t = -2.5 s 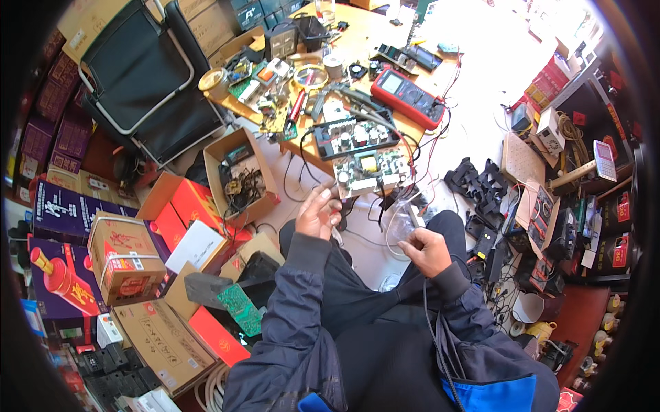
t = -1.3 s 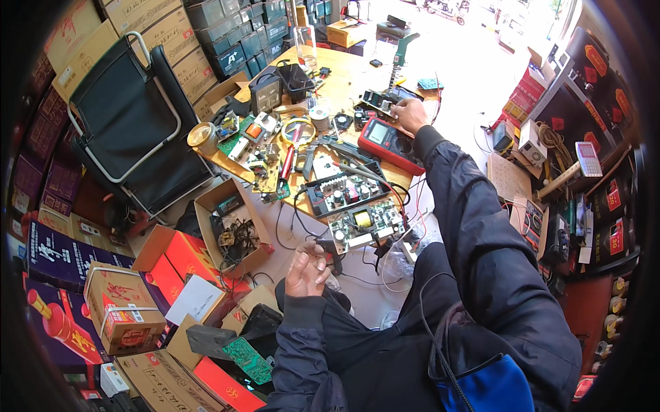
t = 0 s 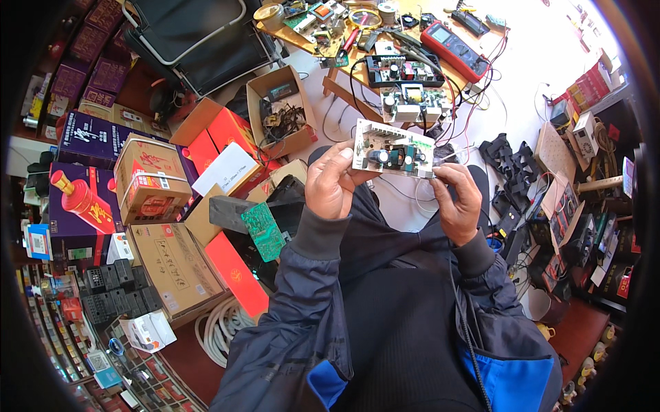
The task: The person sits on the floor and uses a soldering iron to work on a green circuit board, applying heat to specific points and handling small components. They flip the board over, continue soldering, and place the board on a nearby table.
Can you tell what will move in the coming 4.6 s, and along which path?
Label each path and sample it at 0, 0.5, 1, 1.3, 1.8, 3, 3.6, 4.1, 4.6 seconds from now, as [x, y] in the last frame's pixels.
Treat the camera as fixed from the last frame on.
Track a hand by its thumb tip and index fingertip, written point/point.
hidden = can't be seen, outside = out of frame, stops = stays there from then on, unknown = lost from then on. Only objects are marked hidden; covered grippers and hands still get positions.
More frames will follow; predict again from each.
small circuit board with green underside and white top: [393, 150] [387, 160] [383, 170] [381, 174] [377, 179] [371, 206] [368, 220] [366, 225] [343, 199]
left hand: [343, 152]/[362, 139] [346, 163]/[357, 154] [343, 173]/[353, 165] [341, 175]/[350, 168] [333, 169]/[341, 154] [333, 195]/[344, 193] [338, 225]/[343, 224] [336, 234]/[342, 230] [309, 221]/[323, 191]
right hand: [435, 182]/[439, 171] [428, 188]/[430, 177] [414, 192]/[420, 174] [410, 194]/[415, 174] [408, 203]/[410, 178] [405, 186]/[388, 191] [386, 190]/[375, 191] [383, 195]/[372, 192] [491, 106]/[484, 98]

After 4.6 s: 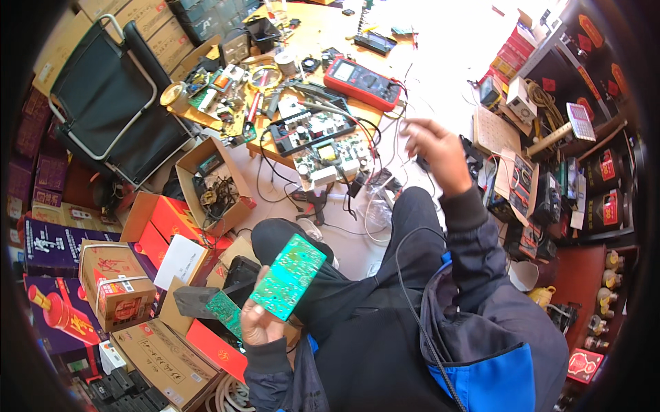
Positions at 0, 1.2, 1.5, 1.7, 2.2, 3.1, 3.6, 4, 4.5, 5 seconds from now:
small circuit board with green underside and white top: [289, 276] [234, 265] [235, 267] [238, 262] [239, 251] [264, 280] stops
green pistol-grip soldering iron: [366, 6] [366, 6] outside outside outside [296, 284] [290, 281] [286, 285] stops
left hand: [262, 310]/[267, 274] [218, 297]/[218, 274] [219, 294]/[221, 276] [221, 288]/[224, 270] [227, 282]/[226, 255] [252, 305]/[250, 278] [249, 303]/[250, 278] stops
right hand: [411, 136]/[402, 128] [378, 0]/[384, 4] outside/[372, 2] outside outside [333, 244]/[327, 232] [321, 259]/[317, 241] [314, 270]/[310, 249] [317, 276]/[311, 256] [317, 280]/[311, 258]

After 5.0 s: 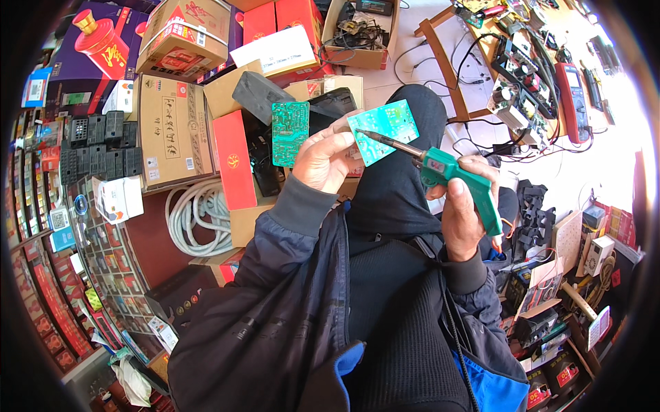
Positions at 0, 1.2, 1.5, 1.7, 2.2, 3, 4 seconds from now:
small circuit board with green underside and white top: [383, 131] [387, 130] [388, 131] [388, 131] [388, 132] [388, 132] [400, 132]
green pistol-grip soldering iron: [439, 166] [448, 168] [447, 169] [447, 171] [447, 173] [445, 172] [501, 158]
left hand: [346, 135]/[364, 117] [349, 133]/[361, 123] [352, 134]/[365, 123] [355, 134]/[370, 116] [354, 137]/[370, 116] [353, 134]/[368, 121] [365, 133]/[383, 117]
right hand: [455, 186]/[464, 163] [467, 186]/[476, 163] [465, 188]/[475, 165] [464, 190]/[475, 167] [465, 193]/[473, 169] [464, 191]/[473, 166] [523, 172]/[518, 152]

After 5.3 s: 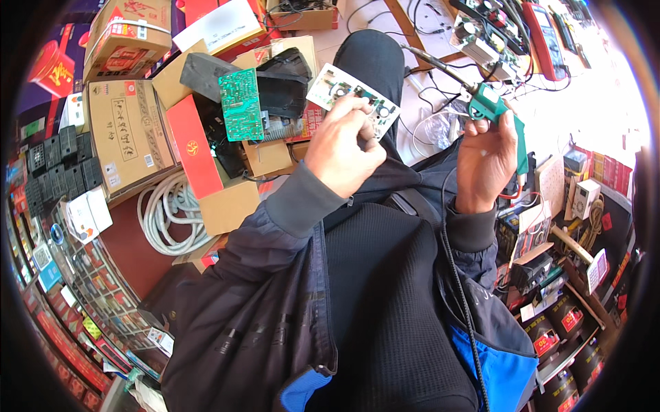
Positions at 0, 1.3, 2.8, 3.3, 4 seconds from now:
small circuit board with green underside and white top: [353, 101] [361, 100] [271, 20] [233, 42] [236, 49]
green pistol-grip soldering iron: [487, 104] [489, 109] [487, 105] [478, 101] [474, 101]
left hand: [372, 146]/[368, 139] [324, 93]/[329, 90] [230, 42]/[233, 38] [231, 44]/[225, 49] [223, 44]/[221, 49]
right hand: [513, 120]/[503, 100] [514, 124]/[506, 103] [509, 118]/[501, 100] [502, 110]/[495, 95] [495, 110]/[489, 94]

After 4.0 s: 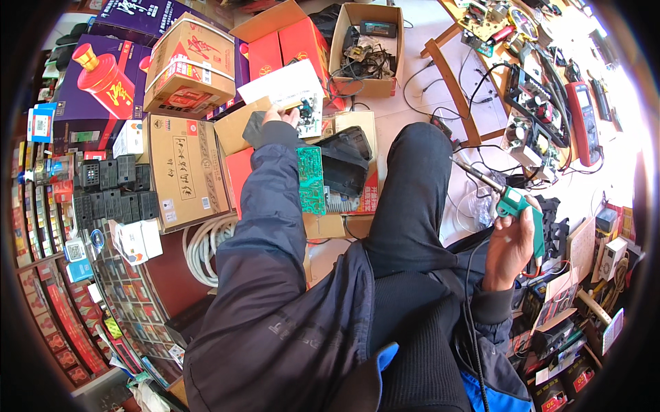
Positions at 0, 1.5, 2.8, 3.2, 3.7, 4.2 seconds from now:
small circuit board with green underside and white top: [300, 113] [313, 117] stops
green pistol-grip soldering iron: [513, 203] [569, 285] [570, 272] stops
left hand: [288, 104]/[285, 108] [503, 132]/[504, 126] [513, 63]/[513, 64] [490, 48]/[485, 48] [485, 50]/[477, 49] [494, 63]/[492, 61]
right hand: [530, 213]/[527, 194] [574, 306]/[579, 290] [577, 290]/[578, 276] stops

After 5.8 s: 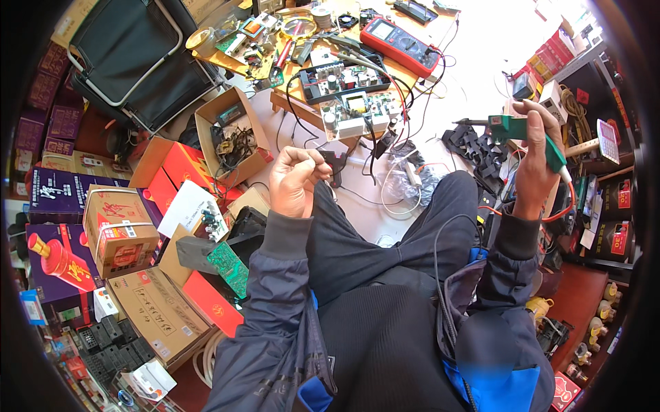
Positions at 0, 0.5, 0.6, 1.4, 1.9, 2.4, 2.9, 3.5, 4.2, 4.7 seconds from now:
green pistol-grip soldering iron: [509, 128] [495, 119] [493, 120] [418, 139] [390, 134] [396, 142] [399, 139] [401, 136] [412, 136] [434, 139]
large circuit board with yellow transformer and silver heatsinks: [361, 112] [361, 112] [361, 112] [361, 113] [359, 113] [357, 120] [349, 111] [344, 110] [359, 98] [350, 116]
left hand: [310, 162]/[308, 161] [308, 171]/[309, 157] [307, 172]/[310, 161] [324, 126]/[326, 122] [321, 126]/[324, 123] [325, 140]/[329, 134] [324, 125]/[329, 119] [295, 134]/[301, 124] [349, 138]/[353, 128] [310, 144]/[312, 135]
right hand: [536, 113]/[530, 103] [511, 105]/[508, 93] [504, 105]/[504, 94] [403, 131]/[399, 113] [386, 134]/[387, 118] [386, 138]/[384, 125] [378, 137]/[378, 126] [380, 133]/[377, 124] [394, 127]/[390, 115] [422, 125]/[418, 114]

